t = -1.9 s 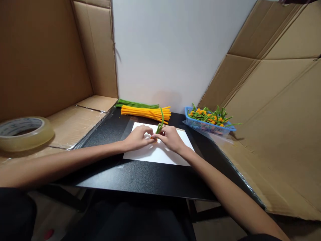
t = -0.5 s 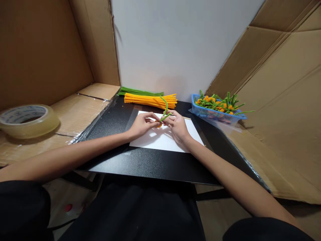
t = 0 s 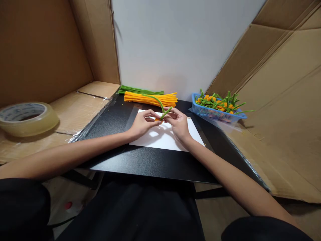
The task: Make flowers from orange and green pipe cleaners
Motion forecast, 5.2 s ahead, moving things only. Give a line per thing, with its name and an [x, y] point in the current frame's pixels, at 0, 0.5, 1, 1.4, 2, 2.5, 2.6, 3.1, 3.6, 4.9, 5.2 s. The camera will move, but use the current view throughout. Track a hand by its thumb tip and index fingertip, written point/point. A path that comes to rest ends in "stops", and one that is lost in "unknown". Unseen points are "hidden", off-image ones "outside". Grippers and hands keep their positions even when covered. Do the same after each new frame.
orange and green pipe cleaner flower: [161, 118] [161, 118] [159, 117] [160, 116] [156, 122] [155, 124] [154, 124] [155, 125] [158, 117] [161, 120] [160, 118]
left hand: [164, 123]/[159, 119] [163, 122]/[159, 118] [160, 116]/[154, 114] [162, 118]/[157, 113] [157, 123]/[155, 118] [154, 127]/[153, 124] [153, 129]/[153, 125] [152, 127]/[152, 126] [162, 120]/[157, 118] [160, 120]/[158, 121] [162, 117]/[160, 118]
right hand: [162, 115]/[163, 109] [161, 117]/[157, 113] [158, 118]/[157, 115] [159, 117]/[157, 116] [157, 123]/[155, 124] [156, 126]/[154, 127] [156, 126]/[154, 127] [156, 126]/[154, 128] [160, 118]/[156, 120] [158, 117]/[161, 123] [160, 114]/[162, 116]

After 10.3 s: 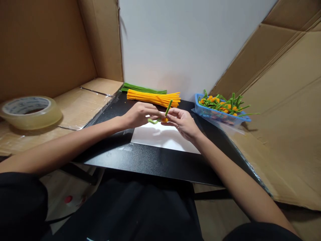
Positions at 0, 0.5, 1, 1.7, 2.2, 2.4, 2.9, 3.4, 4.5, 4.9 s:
left hand: [162, 117]/[163, 118] [161, 118]/[159, 119] [161, 121]/[159, 119] [163, 119]/[160, 120] [164, 118]/[162, 119] [162, 114]/[162, 117] [163, 119]/[164, 119] [161, 119]/[165, 120] [169, 112]/[162, 115] [167, 112]/[162, 112]

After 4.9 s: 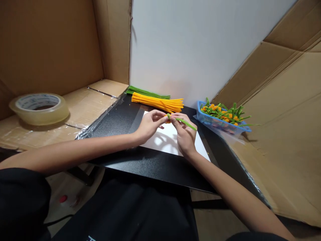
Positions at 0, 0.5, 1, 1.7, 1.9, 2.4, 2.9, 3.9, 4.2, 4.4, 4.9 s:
orange and green pipe cleaner flower: [169, 116] [168, 118] [170, 120] [168, 121] [168, 121] [165, 122] [165, 120] [171, 122] [171, 122] [171, 122] [167, 119]
left hand: [173, 118]/[167, 117] [169, 115]/[165, 115] [173, 117]/[170, 117] [170, 119]/[167, 119] [169, 119]/[166, 119] [165, 117]/[164, 116] [165, 116]/[163, 116] [170, 123]/[169, 121] [170, 121]/[169, 120] [171, 122]/[170, 121] [168, 119]/[168, 118]
right hand: [172, 118]/[170, 118] [171, 118]/[172, 115] [172, 115]/[172, 120] [172, 117]/[174, 116] [172, 117]/[173, 116] [167, 126]/[166, 127] [168, 123]/[169, 121] [174, 116]/[180, 113] [176, 118]/[177, 113] [176, 120]/[172, 115] [173, 122]/[165, 116]

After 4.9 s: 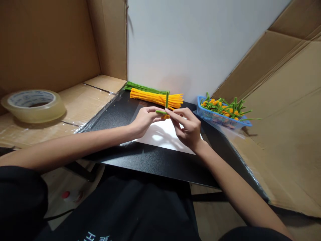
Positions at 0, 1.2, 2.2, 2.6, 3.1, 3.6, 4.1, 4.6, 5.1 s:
orange and green pipe cleaner flower: [166, 114] [171, 116] [171, 118] [170, 115] stops
left hand: [167, 114]/[166, 113] [171, 118]/[170, 115] [174, 123]/[170, 120] [172, 114]/[169, 116] [173, 113]/[169, 113] [172, 119]/[166, 114] [171, 113]/[167, 112] [172, 112]/[167, 112] [176, 114]/[169, 116]
right hand: [172, 118]/[164, 111] [171, 118]/[173, 117] [173, 118]/[174, 121] [173, 119]/[174, 118] [174, 116]/[173, 116] [173, 115]/[172, 117] [172, 115]/[173, 117] [172, 116]/[171, 113] [172, 116]/[171, 115]

